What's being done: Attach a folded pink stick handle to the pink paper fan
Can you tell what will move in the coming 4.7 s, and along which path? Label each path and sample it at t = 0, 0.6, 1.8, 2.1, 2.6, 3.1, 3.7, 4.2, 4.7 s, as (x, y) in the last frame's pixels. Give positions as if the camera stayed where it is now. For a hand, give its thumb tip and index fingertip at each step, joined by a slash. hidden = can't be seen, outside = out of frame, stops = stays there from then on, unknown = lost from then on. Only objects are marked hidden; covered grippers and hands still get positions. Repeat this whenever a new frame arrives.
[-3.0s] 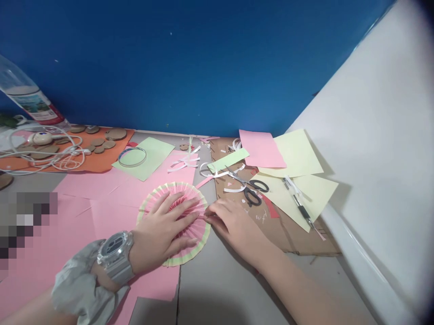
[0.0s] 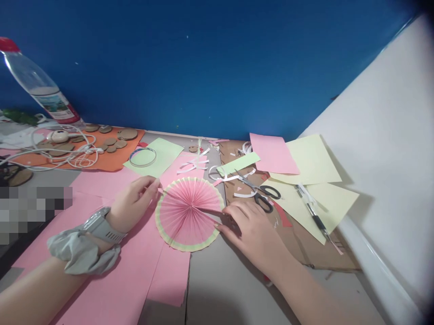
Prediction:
pink pleated paper fan with stick handles: (190, 212) (183, 215) (181, 217) (181, 210) (179, 214) (177, 207) (176, 206) (178, 201) (176, 199)
left hand: (158, 183)/(160, 192) (163, 185)/(162, 183) (156, 181)/(156, 178) (193, 240)/(204, 230) (245, 309)/(241, 288) (166, 278)/(162, 287) (194, 287)/(188, 289) (159, 276)/(164, 277) (144, 261)/(142, 251)
right hand: (221, 223)/(226, 220) (222, 227)/(219, 210) (224, 241)/(226, 221) (238, 210)/(235, 207) (237, 211)/(236, 215) (233, 221)/(235, 227) (221, 240)/(234, 245) (222, 239)/(226, 242) (216, 252)/(218, 252)

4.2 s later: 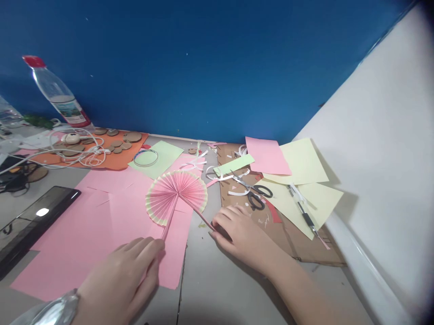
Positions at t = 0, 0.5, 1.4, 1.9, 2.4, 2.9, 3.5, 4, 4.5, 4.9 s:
pink pleated paper fan with stick handles: (176, 196) (175, 195) (170, 202) (174, 206) (180, 222) (193, 238) (197, 247) (205, 260) (203, 265) (208, 227)
left hand: (157, 260)/(162, 262) (144, 248)/(143, 240) (102, 242)/(118, 239) (120, 208)/(125, 208) (146, 192)/(152, 197) (179, 199)/(185, 202) (203, 206)/(207, 212) (213, 214)/(223, 206) (217, 219)/(223, 204) (216, 243)/(210, 209)
right hand: (215, 231)/(219, 234) (209, 241)/(211, 242) (232, 213)/(224, 219) (237, 210)/(225, 218) (230, 211)/(223, 216) (227, 212)/(220, 216) (225, 221)/(220, 222) (223, 228)/(220, 218) (219, 224)/(225, 226) (240, 205)/(235, 205)

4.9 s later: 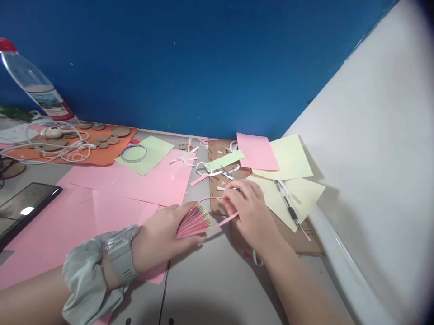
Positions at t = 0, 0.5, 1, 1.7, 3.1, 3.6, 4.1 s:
pink pleated paper fan with stick handles: (193, 222) (193, 215) (190, 221) (199, 204) (116, 134) stops
left hand: (201, 238)/(198, 204) (189, 219)/(199, 206) (196, 226)/(196, 224) (188, 212)/(185, 193) (179, 203)/(183, 210) (179, 202)/(183, 210) (177, 202)/(182, 201)
right hand: (226, 200)/(221, 201) (207, 222)/(203, 207) (204, 218)/(204, 223) (217, 205)/(215, 202) unknown

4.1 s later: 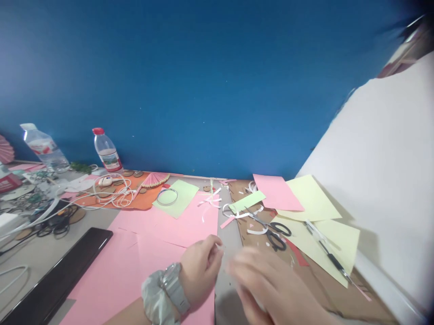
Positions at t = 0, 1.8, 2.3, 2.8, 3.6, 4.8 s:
large pink paper sheet: (166, 266) (165, 278) (223, 255) (227, 240) (227, 258) (226, 261)
right hand: (247, 288)/(230, 280) (219, 238)/(216, 242) unknown

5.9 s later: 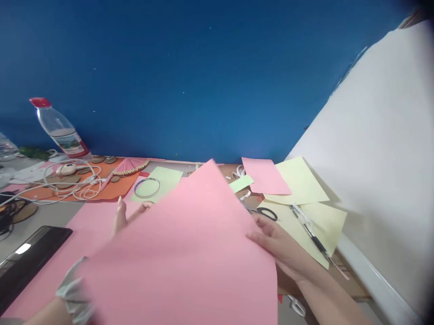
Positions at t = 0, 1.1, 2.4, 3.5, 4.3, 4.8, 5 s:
large pink paper sheet: (193, 257) (190, 274) (192, 292) stops
small pink paper sheet: (265, 176) (265, 176) (298, 154) (195, 218) (313, 215) stops
left hand: (128, 194)/(155, 209) (155, 213)/(156, 215) (159, 211)/(171, 215) (161, 208)/(163, 213) (194, 282)/(198, 264) (197, 317)/(200, 267) (197, 312)/(197, 266)
right hand: (248, 230)/(249, 228) (236, 233)/(239, 243) (307, 155)/(292, 150) (227, 231)/(235, 244) (200, 211)/(202, 216) (169, 172)/(172, 167) (169, 172)/(173, 168)

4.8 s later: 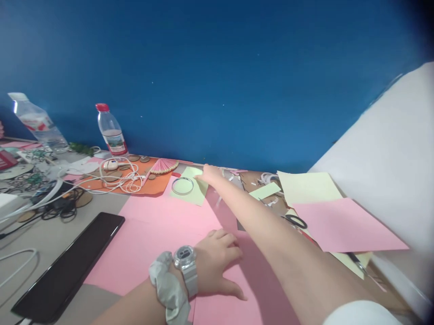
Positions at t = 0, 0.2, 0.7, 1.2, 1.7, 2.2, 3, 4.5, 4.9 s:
light green paper rectangle: (190, 185) (190, 184) (242, 155) (244, 236) (236, 218) stops
thin metal bangle ring: (182, 186) (182, 186) (205, 185) (220, 188) stops
left hand: (250, 305)/(243, 263) (249, 301)/(239, 262) (231, 233)/(228, 244) (208, 210)/(224, 220) (218, 215)/(216, 209) (213, 214)/(209, 217) stops
right hand: (199, 173)/(201, 170) (200, 174)/(202, 170) (261, 159)/(259, 155) (271, 227)/(267, 219) (267, 234)/(264, 242) (269, 227)/(279, 242) (273, 227)/(275, 236) (271, 228)/(270, 235) (269, 229)/(270, 236)

